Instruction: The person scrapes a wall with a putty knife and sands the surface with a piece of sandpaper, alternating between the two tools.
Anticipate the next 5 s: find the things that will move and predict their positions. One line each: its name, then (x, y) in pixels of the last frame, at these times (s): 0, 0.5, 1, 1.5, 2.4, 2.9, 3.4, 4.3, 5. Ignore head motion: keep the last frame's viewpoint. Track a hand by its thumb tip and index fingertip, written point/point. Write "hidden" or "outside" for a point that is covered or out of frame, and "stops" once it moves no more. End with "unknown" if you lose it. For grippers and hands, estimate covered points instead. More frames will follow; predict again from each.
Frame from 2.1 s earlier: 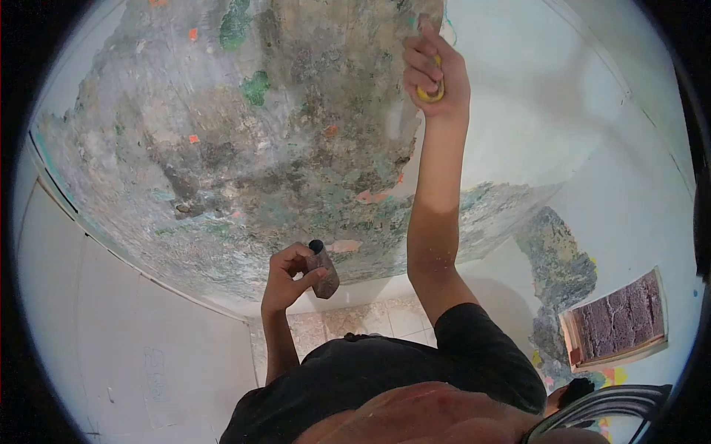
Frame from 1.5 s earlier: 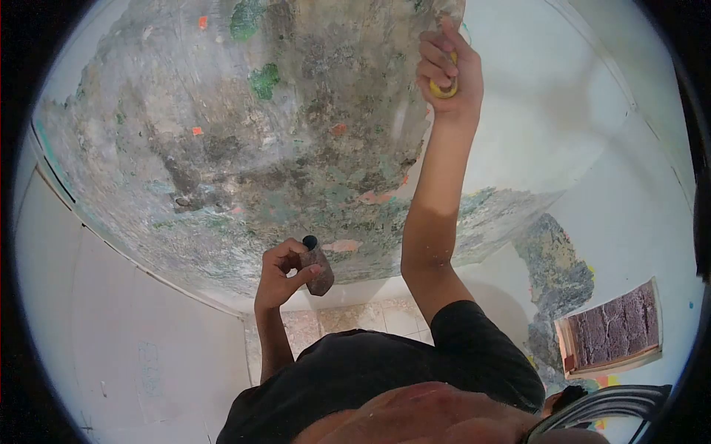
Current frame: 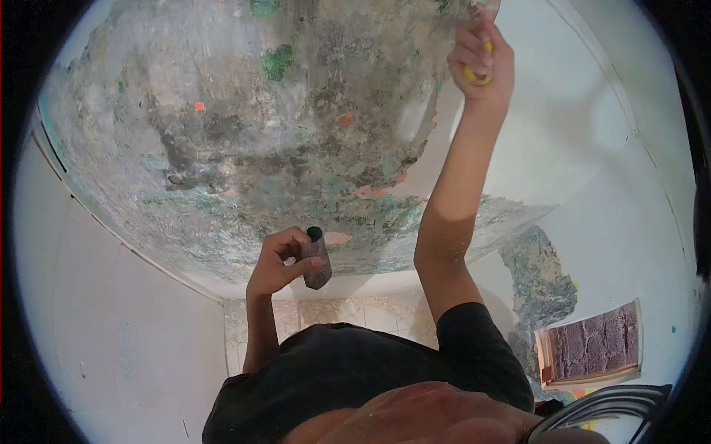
yellow-handled putty knife: (481, 33) (474, 32) (353, 226) (341, 251) (404, 221) (391, 185) (445, 46) stops
folded brown sandpaper: (315, 259) (315, 265) (320, 258) (337, 229) (377, 202) (432, 181) (402, 201) stops
left hand: (317, 261)/(307, 252) (323, 265)/(316, 255) (326, 257)/(322, 224) (341, 235)/(334, 191) (395, 248)/(397, 236) (391, 212)/(388, 188) (444, 65)/(450, 49) (454, 68)/(451, 45) (455, 54)/(458, 31)
right hand: (488, 20)/(486, 27) (480, 18)/(477, 25) (346, 252)/(349, 235) (348, 266)/(349, 247) (393, 217)/(390, 211) (471, 212)/(440, 191) (431, 209)/(411, 207) (441, 208)/(421, 206) (435, 206)/(415, 204)

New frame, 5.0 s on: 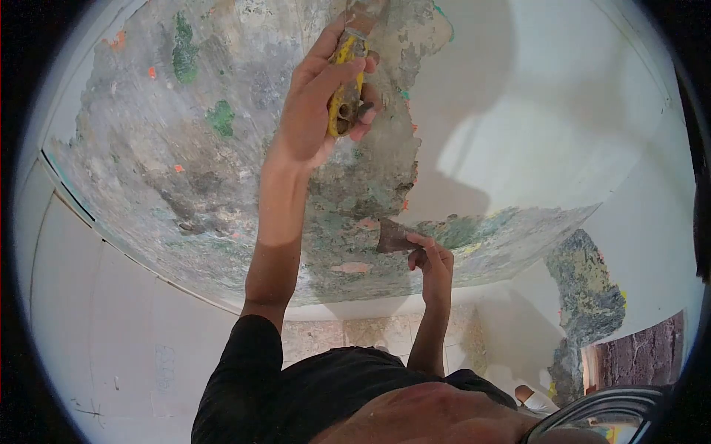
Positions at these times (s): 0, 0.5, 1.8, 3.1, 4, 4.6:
yellow-handled putty knife: (354, 47) (359, 47) (361, 47) (361, 43) (383, 21) (382, 18)
folded brown sandpaper: (397, 236) (391, 234) (392, 234) (384, 235) (379, 241) (366, 241)
left hand: (358, 54)/(369, 18) (358, 43)/(371, 18) (367, 30)/(380, 13) (364, 19)/(377, 10) (380, 7)/outside (375, 8)/outside
right hand: (433, 239)/(411, 238) (427, 237)/(407, 237) (430, 234)/(409, 235) (424, 235)/(402, 238) (422, 238)/(399, 241) (408, 234)/(385, 238)

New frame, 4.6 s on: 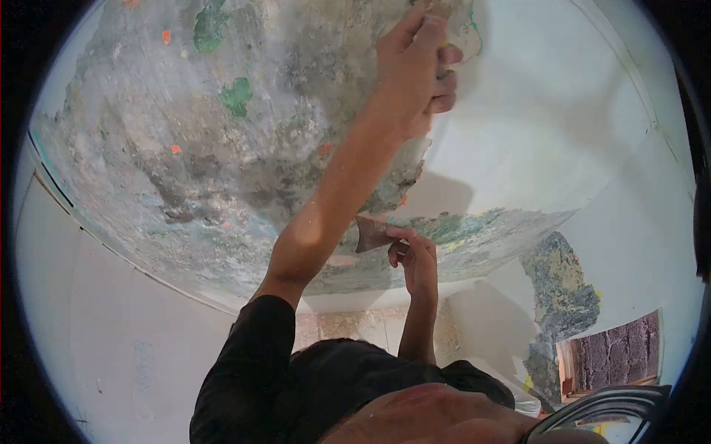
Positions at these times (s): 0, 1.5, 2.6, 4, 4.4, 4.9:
yellow-handled putty knife: (437, 28) (463, 49) (455, 122) (472, 70) (481, 52) (477, 54)
folded brown sandpaper: (373, 234) (398, 256) (432, 285) (350, 217) (347, 217) (347, 236)
left hand: (440, 19)/(439, 10) (470, 51)/(466, 30) (453, 124)/(463, 127) (348, 232)/(336, 209) (344, 231)/(330, 210) (346, 248)/(329, 238)
right hand: (415, 228)/(391, 232) (441, 254)/(415, 254) (460, 240)/(438, 249) (466, 73)/(452, 62) (475, 54)/(471, 53) (472, 54)/(471, 56)

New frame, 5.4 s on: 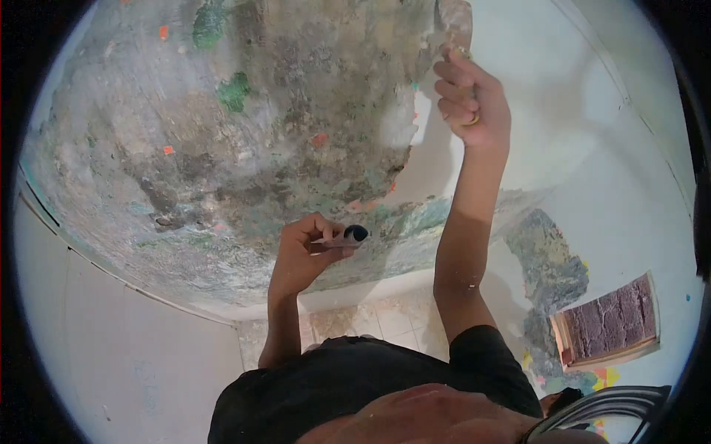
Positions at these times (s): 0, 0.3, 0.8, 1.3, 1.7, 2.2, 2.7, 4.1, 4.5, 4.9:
yellow-handled putty knife: (459, 54) (466, 45) (454, 42) (455, 29) (454, 23) (459, 21) (460, 23) (450, 10) (459, 31) (463, 25)
folded brown sandpaper: (344, 239) (335, 246) (334, 251) (330, 260) (329, 261) (326, 265) (325, 269) (329, 276) (332, 277) (343, 284)
left hand: (346, 248)/(329, 240) (337, 256)/(320, 248) (339, 256)/(322, 250) (335, 264)/(317, 260) (334, 271)/(317, 266) (327, 277)/(312, 272) (327, 281)/(310, 275) (326, 282)/(311, 278) (328, 281)/(315, 278) (338, 286)/(323, 283)
right hand: (458, 53)/(455, 54) (464, 49)/(459, 44) (455, 41)/(449, 39) (450, 30)/(452, 40) (451, 29)/(442, 24) (459, 25)/(448, 21) (461, 31)/(452, 28) (455, 7)/(446, 3) (460, 31)/(458, 32) (462, 22)/(459, 23)

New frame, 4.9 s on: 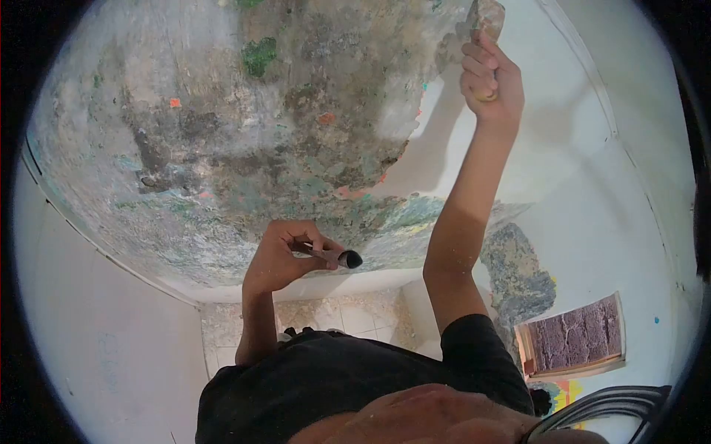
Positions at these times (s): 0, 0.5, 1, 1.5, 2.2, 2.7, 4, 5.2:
yellow-handled putty knife: (485, 41) (487, 38) (488, 33) (482, 29) (415, 190) (385, 184) (391, 178) (379, 186)
folded brown sandpaper: (337, 258) (341, 259) (333, 259) (333, 260) (326, 234) (315, 235) (313, 236) (320, 241)
left hand: (330, 260)/(317, 255) (334, 262)/(322, 257) (326, 262)/(314, 257) (323, 260)/(312, 253) (320, 248)/(314, 237) (310, 248)/(303, 236) (306, 247)/(301, 235) (314, 250)/(311, 240)
right hand: (484, 39)/(482, 39) (484, 36)/(485, 41) (486, 36)/(484, 36) (484, 27)/(477, 24) (412, 192)/(403, 194) (371, 189)/(394, 172) (378, 179)/(404, 165) (363, 188)/(386, 178)

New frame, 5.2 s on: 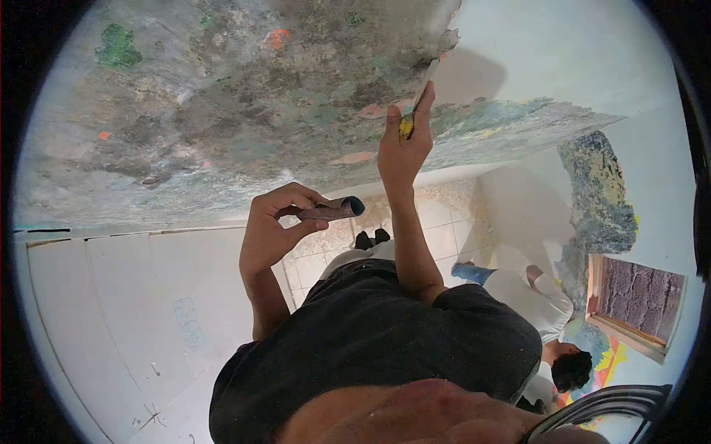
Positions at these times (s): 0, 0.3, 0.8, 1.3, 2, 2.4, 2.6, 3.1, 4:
yellow-handled putty knife: (417, 102) (449, 99) (419, 83) (438, 75) (422, 75) (444, 73) (443, 100) (437, 74) (436, 80)
folded brown sandpaper: (332, 210) (331, 207) (334, 196) (346, 198) (342, 205) (344, 204) (344, 205) (338, 212) (337, 211)
left hand: (326, 224)/(319, 213) (325, 221)/(318, 210) (327, 211)/(320, 201) (338, 211)/(331, 201) (334, 219)/(327, 208) (336, 218)/(328, 206) (336, 218)/(329, 207) (331, 225)/(324, 214) (329, 227)/(323, 215)
right hand: (391, 110)/(427, 88) (425, 91)/(472, 74) (403, 87)/(443, 53) (422, 79)/(457, 42) (415, 76)/(450, 41) (417, 83)/(456, 47) (414, 117)/(448, 82) (410, 83)/(450, 49) (413, 90)/(450, 57)

